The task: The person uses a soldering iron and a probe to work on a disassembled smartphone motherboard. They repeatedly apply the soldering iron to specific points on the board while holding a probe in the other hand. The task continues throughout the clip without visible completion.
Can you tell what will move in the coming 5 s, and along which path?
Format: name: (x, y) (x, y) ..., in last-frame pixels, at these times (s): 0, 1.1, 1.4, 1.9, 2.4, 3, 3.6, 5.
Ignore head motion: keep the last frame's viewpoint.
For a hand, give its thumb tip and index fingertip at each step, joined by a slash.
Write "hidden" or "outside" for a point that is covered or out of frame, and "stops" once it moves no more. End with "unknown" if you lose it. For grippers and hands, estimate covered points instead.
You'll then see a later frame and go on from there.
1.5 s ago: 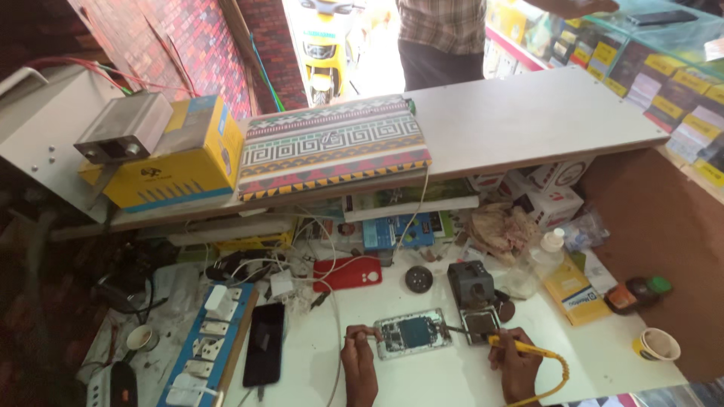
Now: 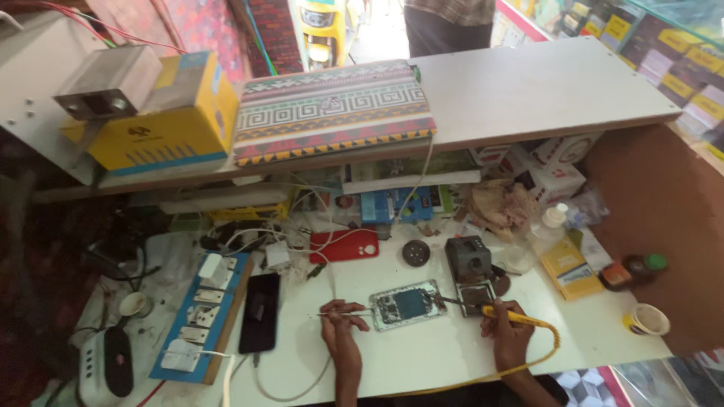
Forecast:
thin metal probe: (342, 313) (353, 312) stops
left hand: (336, 310)/(345, 302) (349, 308)/(355, 303) (350, 308)/(356, 304) (353, 305)/(357, 298) (354, 303)/(359, 298) (354, 305)/(359, 300) stops

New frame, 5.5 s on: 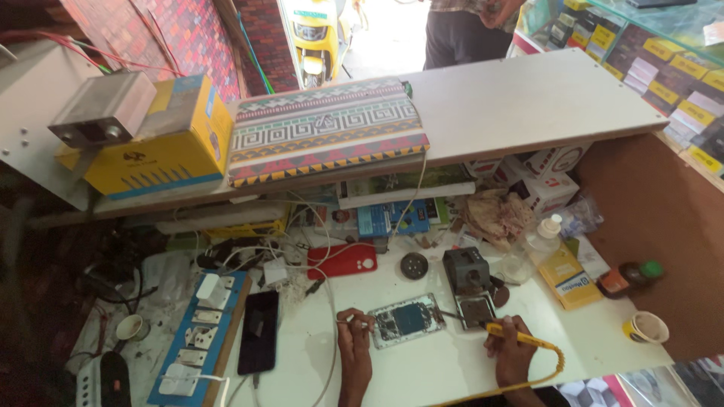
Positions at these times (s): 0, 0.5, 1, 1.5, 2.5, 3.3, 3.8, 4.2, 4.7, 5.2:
yellow soldering iron: (494, 329) (492, 328) (493, 329) (493, 322) (483, 318) (491, 326) stops
right hand: (508, 318)/(493, 324) (504, 319)/(489, 319) (507, 317)/(490, 323) (506, 315)/(490, 320) (488, 323)/(484, 312) (502, 315)/(487, 321) (509, 316)/(491, 323) stops

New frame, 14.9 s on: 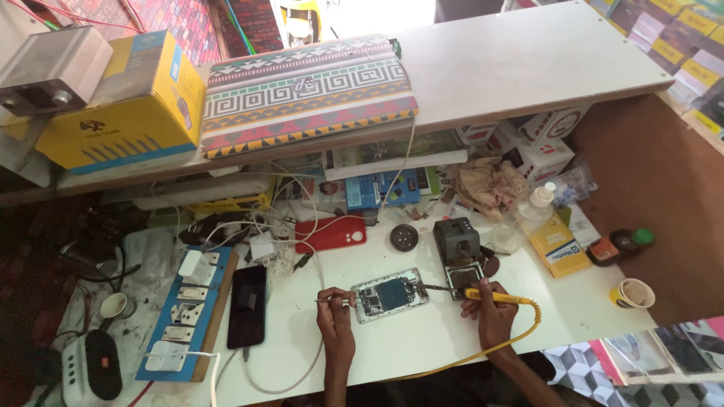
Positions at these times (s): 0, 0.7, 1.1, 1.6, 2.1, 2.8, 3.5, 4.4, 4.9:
right hand: (483, 282)/(472, 290) (487, 281)/(475, 289) (484, 282)/(474, 290) (469, 291)/(468, 298) (470, 293)/(468, 282) (484, 280)/(477, 290) stops

